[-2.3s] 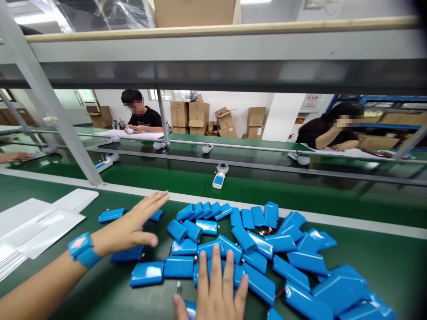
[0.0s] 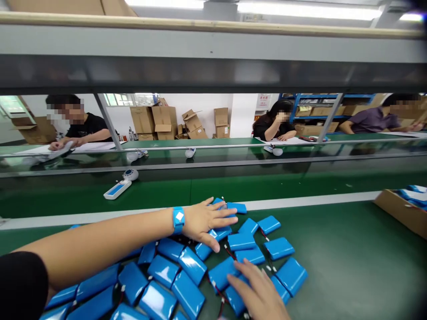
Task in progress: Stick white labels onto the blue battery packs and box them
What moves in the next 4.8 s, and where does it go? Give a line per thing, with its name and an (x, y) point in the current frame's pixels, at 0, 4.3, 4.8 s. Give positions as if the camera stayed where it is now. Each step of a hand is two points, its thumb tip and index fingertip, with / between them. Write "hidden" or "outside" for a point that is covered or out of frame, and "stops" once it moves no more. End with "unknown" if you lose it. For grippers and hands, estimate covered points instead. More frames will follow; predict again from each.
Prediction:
left hand: (222, 253)/(241, 220) (85, 235)/(110, 220) (69, 229)/(95, 216)

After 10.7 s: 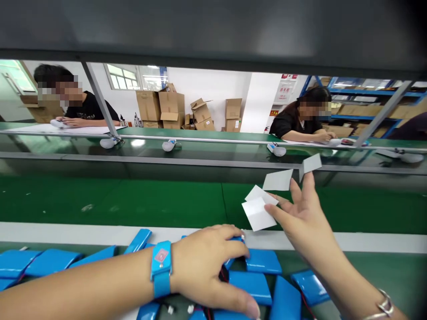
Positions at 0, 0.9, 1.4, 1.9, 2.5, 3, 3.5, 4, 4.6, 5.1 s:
blue battery pack: (263, 261) (263, 261) (263, 261) (263, 261) (263, 261) (246, 285) (255, 290) (264, 263) stops
blue battery pack: (286, 300) (286, 300) (286, 300) (286, 300) (286, 300) (286, 300) (286, 300) (293, 319) outside (299, 316)
blue battery pack: (311, 286) (311, 286) (311, 286) (311, 286) (311, 286) (311, 286) (311, 286) (311, 286) (311, 286) (332, 294)
white label: (258, 214) (227, 240) (236, 245) (237, 241) hidden hidden hidden (230, 242) stops
left hand: outside/(255, 260) (210, 268)/(215, 268) (237, 274)/(228, 260) (257, 304)/(270, 266) (232, 243)/(237, 249) (241, 278)/(250, 241) (247, 289)/(261, 282) outside outside/(316, 293) outside/(348, 294)
right hand: (267, 201)/(314, 174) (231, 229)/(247, 187) unknown

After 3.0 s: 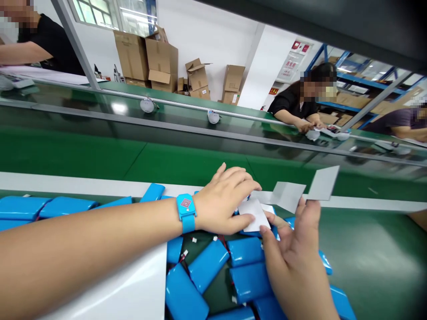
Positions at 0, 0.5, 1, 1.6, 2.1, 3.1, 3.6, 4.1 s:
blue battery pack: (252, 224) (257, 227) (265, 209) stops
blue battery pack: (300, 226) (300, 226) (300, 226) (300, 226) (310, 226) (306, 226) stops
blue battery pack: (312, 259) (312, 259) (312, 259) (312, 259) (312, 259) (322, 260) (315, 261) (315, 261)
left hand: (251, 219)/(261, 193) (253, 226)/(264, 222) (282, 305)/(302, 254) (309, 262)/(307, 225) (326, 278)/(325, 227) outside/(343, 271) (322, 314)/(330, 271) outside/(334, 287)
right hand: (262, 225)/(307, 197) (315, 215)/outside (297, 234)/(360, 200) (341, 224)/outside (357, 226)/outside (325, 256)/(395, 237) outside (405, 317)/outside

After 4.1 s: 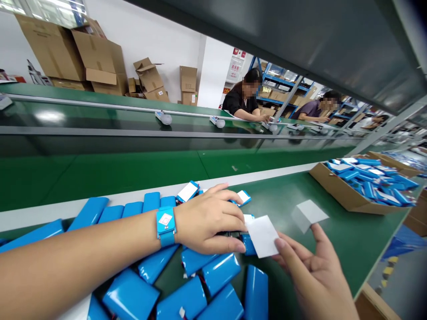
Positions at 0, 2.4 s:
left hand: (245, 254)/(248, 235) outside
right hand: (279, 236)/(312, 223) outside

